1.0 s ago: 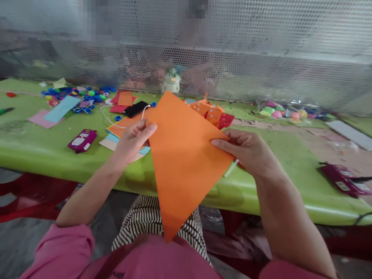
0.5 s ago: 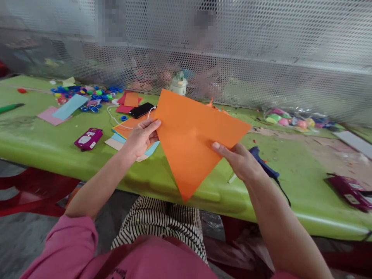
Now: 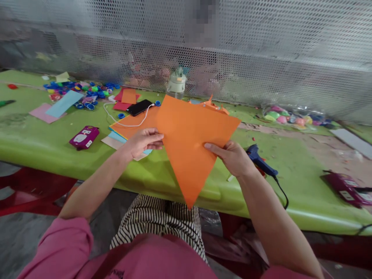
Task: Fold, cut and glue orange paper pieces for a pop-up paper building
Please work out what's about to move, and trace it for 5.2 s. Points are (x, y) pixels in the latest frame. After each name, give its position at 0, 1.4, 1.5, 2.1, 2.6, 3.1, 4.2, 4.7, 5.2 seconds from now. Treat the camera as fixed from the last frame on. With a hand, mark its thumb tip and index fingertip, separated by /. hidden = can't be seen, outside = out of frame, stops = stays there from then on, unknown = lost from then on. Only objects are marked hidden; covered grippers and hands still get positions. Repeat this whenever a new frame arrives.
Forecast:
large orange paper sheet: (191, 141) (183, 177) (183, 177) (187, 165) (193, 139) (188, 160) (190, 179) (188, 176) (190, 176)
left hand: (166, 133)/(163, 133) (148, 181)/(165, 177) (149, 179)/(164, 175) (156, 170)/(148, 175) (162, 136)/(156, 138) (158, 150)/(157, 148) (184, 178)/(181, 157) (185, 187)/(183, 164) (184, 190)/(182, 166)
right hand: (205, 142)/(202, 137) (210, 186)/(195, 175) (211, 185)/(196, 175) (206, 178)/(199, 175) (211, 158)/(209, 154) (198, 161)/(198, 158) (207, 168)/(199, 165) (209, 172)/(197, 170) (210, 172)/(202, 166)

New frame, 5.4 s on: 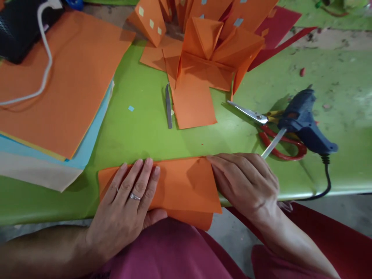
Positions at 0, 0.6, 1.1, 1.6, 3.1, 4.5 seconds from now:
large orange paper sheet: (173, 188) (171, 189) (175, 187) (176, 189) (173, 184) (148, 193)
left hand: (165, 207)/(159, 169) (165, 207)/(161, 170) (163, 206)/(174, 180) (162, 207)/(172, 178) (164, 209)/(183, 185) (128, 230)/(108, 174)
right hand: (214, 165)/(206, 159) (198, 185)/(199, 177) (198, 177)/(199, 170) (220, 170)/(214, 169) (214, 163)/(206, 160) (179, 193)/(177, 162)

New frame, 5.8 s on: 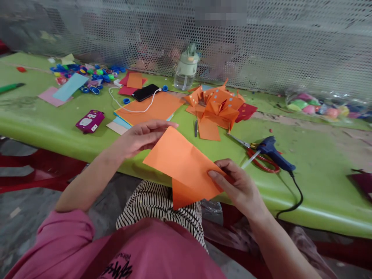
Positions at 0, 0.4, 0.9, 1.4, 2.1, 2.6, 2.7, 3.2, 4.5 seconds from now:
large orange paper sheet: (185, 167) (177, 179) (180, 188) (176, 185) (179, 187) (178, 187) (179, 190) (178, 189) (185, 175)
left hand: (166, 133)/(174, 127) (184, 151)/(181, 153) (175, 160)/(184, 161) (177, 163)/(183, 164) (184, 172)/(183, 171) (180, 168)/(178, 176) (179, 166)/(179, 174) (183, 172)/(176, 176) (180, 166)/(181, 158)
right hand: (209, 170)/(211, 171) (195, 171)/(196, 158) (190, 173)/(190, 177) (186, 172)/(185, 173) (185, 173)/(186, 178) (185, 176)/(184, 181) (186, 176)/(185, 181) (185, 175)/(184, 181) (194, 170)/(191, 171)

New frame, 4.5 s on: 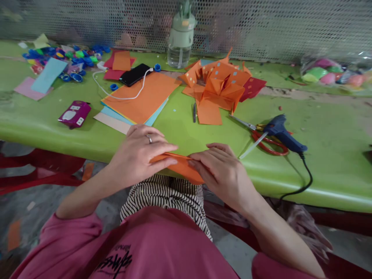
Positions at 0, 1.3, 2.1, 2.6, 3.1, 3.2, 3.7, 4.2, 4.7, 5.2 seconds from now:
large orange paper sheet: (181, 167) (170, 160) (198, 172) (178, 155) (103, 76) (141, 110) (168, 132) (173, 135) (170, 131) (169, 131)
small metal craft knife: (194, 112) (194, 112) (194, 112) (194, 112) (194, 112) (194, 112) (212, 127) (219, 138) (224, 119) (213, 167)
small orange paper rectangle: (209, 113) (209, 113) (209, 113) (209, 113) (209, 113) (209, 113) (207, 117) (213, 124) (224, 110) (219, 111)
left hand: (176, 158)/(175, 148) (148, 146)/(144, 148) (147, 133)/(148, 134) (150, 136)/(146, 140) (140, 134)/(134, 145) (154, 142)/(151, 151) (171, 154)/(179, 148) (180, 159)/(182, 141) (186, 148)/(183, 135) (194, 154)/(192, 147)
right hand: (191, 160)/(188, 161) (231, 146)/(228, 151) (219, 162)/(220, 166) (232, 138)/(225, 142) (200, 117)/(201, 113) (195, 115)/(197, 110) (213, 133)/(208, 128) (221, 143)/(216, 141) (224, 126)/(218, 125) (219, 176)/(220, 175)

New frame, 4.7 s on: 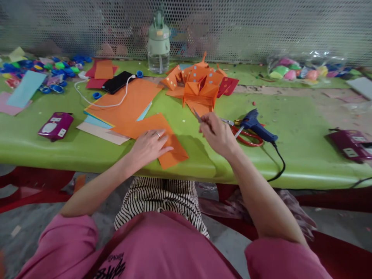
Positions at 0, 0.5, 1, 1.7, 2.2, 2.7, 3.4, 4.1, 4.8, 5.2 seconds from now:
large orange paper sheet: (155, 133) (153, 133) (153, 137) (153, 138) (150, 140) stops
small metal craft knife: (198, 117) (194, 160) (198, 168) (195, 161) (189, 154) (189, 154) (190, 154) (186, 152) (184, 150) (181, 148)
left hand: (171, 148)/(167, 136) (178, 153)/(177, 146) (178, 171)/(181, 154) (176, 172)/(182, 152) (173, 171)/(183, 156) (172, 171)/(183, 156) (171, 171)/(179, 154) (171, 175)/(174, 152) (169, 174)/(171, 148) (166, 172)/(165, 146)
right hand: (202, 124)/(198, 124) (202, 171)/(203, 170) (201, 177)/(205, 182) (201, 174)/(197, 168) (195, 165)/(192, 166) (197, 162)/(195, 164) (201, 160)/(198, 162) (198, 157)/(197, 159) (195, 153)/(194, 155) (193, 151)/(191, 153)

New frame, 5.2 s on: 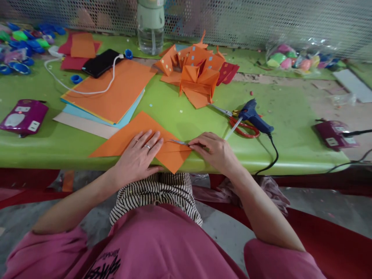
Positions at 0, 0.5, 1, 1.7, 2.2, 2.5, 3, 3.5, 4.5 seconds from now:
large orange paper sheet: (144, 133) (143, 132) (143, 133) (142, 133) (142, 134) (145, 135) (153, 136) stops
small metal craft knife: (184, 143) (182, 141) (177, 138) (174, 134) (168, 130) (170, 130) (171, 130) (169, 125) (160, 118)
right hand: (193, 144)/(190, 146) (191, 142)/(189, 144) (187, 140)/(185, 142) (181, 136)/(181, 138) (175, 132)/(176, 134) (178, 131)/(179, 133) (180, 130)/(179, 133) (177, 127)/(177, 130) (169, 120)/(169, 123)

